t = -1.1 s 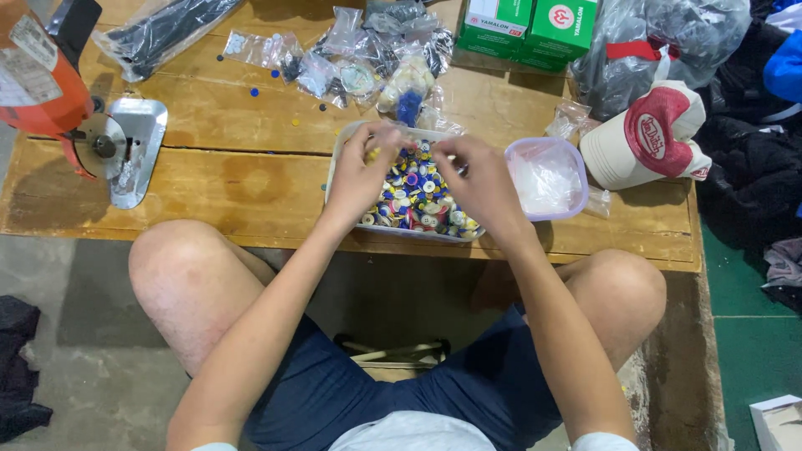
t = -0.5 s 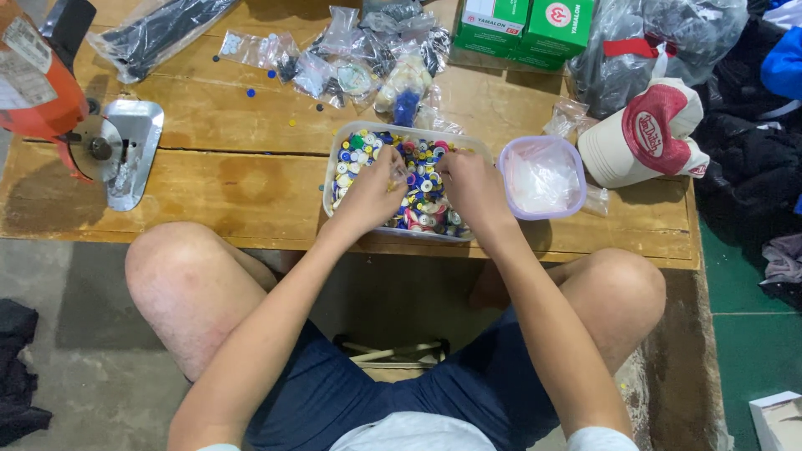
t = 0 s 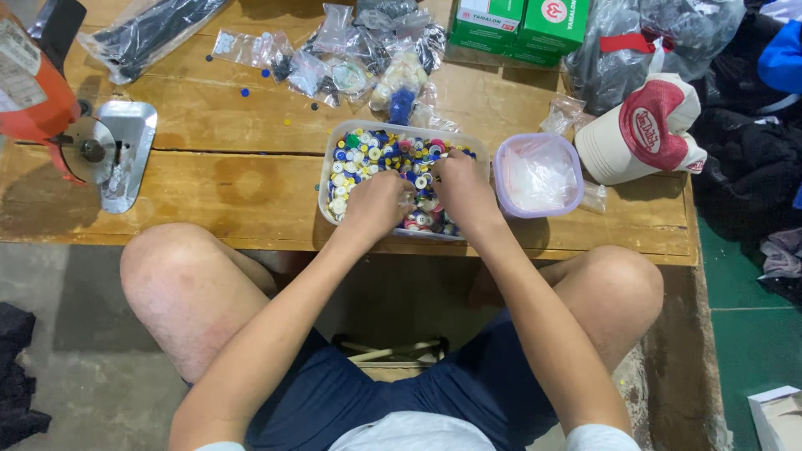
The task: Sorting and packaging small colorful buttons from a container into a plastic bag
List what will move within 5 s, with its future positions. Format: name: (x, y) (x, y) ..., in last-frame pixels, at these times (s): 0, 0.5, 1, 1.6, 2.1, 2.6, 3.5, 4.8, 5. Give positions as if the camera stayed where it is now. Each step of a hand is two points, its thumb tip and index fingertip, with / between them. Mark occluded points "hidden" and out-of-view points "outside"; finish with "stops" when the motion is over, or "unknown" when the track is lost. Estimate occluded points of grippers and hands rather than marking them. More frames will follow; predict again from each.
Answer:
small clear plastic bag of yellow buttons: (405, 200) (391, 183) (396, 195) (384, 176) (382, 175) (376, 168) (395, 179) (372, 148) (375, 151)
small yellow button: hidden hidden hidden hidden (399, 200) (402, 169) hidden hidden hidden
left hand: (408, 208)/(412, 193) (398, 188)/(403, 177) (392, 202)/(401, 191) (397, 180)/(403, 174) (393, 185)/(397, 178) (398, 174)/(402, 165) (413, 186)/(418, 176) (388, 137)/(384, 138) (389, 144)/(383, 138)
right hand: (437, 185)/(436, 177) (426, 177)/(424, 171) (428, 185)/(423, 175) (423, 186)/(414, 178) (403, 206)/(400, 200) (408, 177)/(405, 169) (403, 171)/(397, 159) (416, 197)/(405, 195) (414, 201)/(406, 195)

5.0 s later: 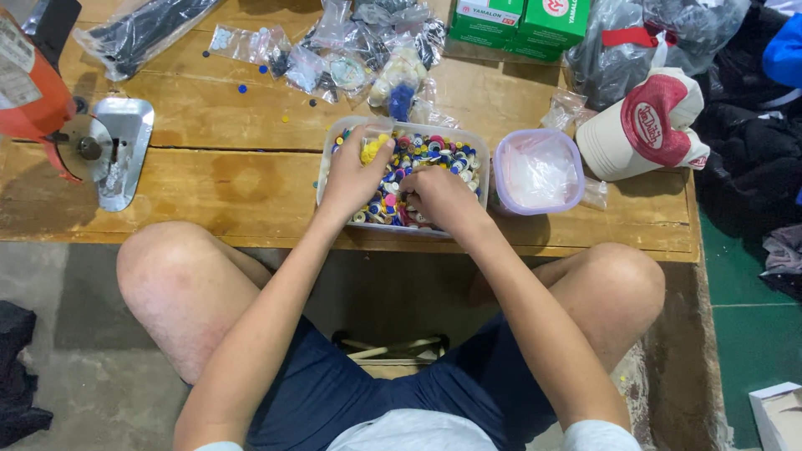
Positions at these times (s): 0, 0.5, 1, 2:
small clear plastic bag of yellow buttons: (373, 148) (381, 151) (381, 166) (395, 196)
left hand: (387, 140)/(381, 135) (396, 149)/(390, 142) (397, 166)/(388, 173) (393, 199)/(399, 188)

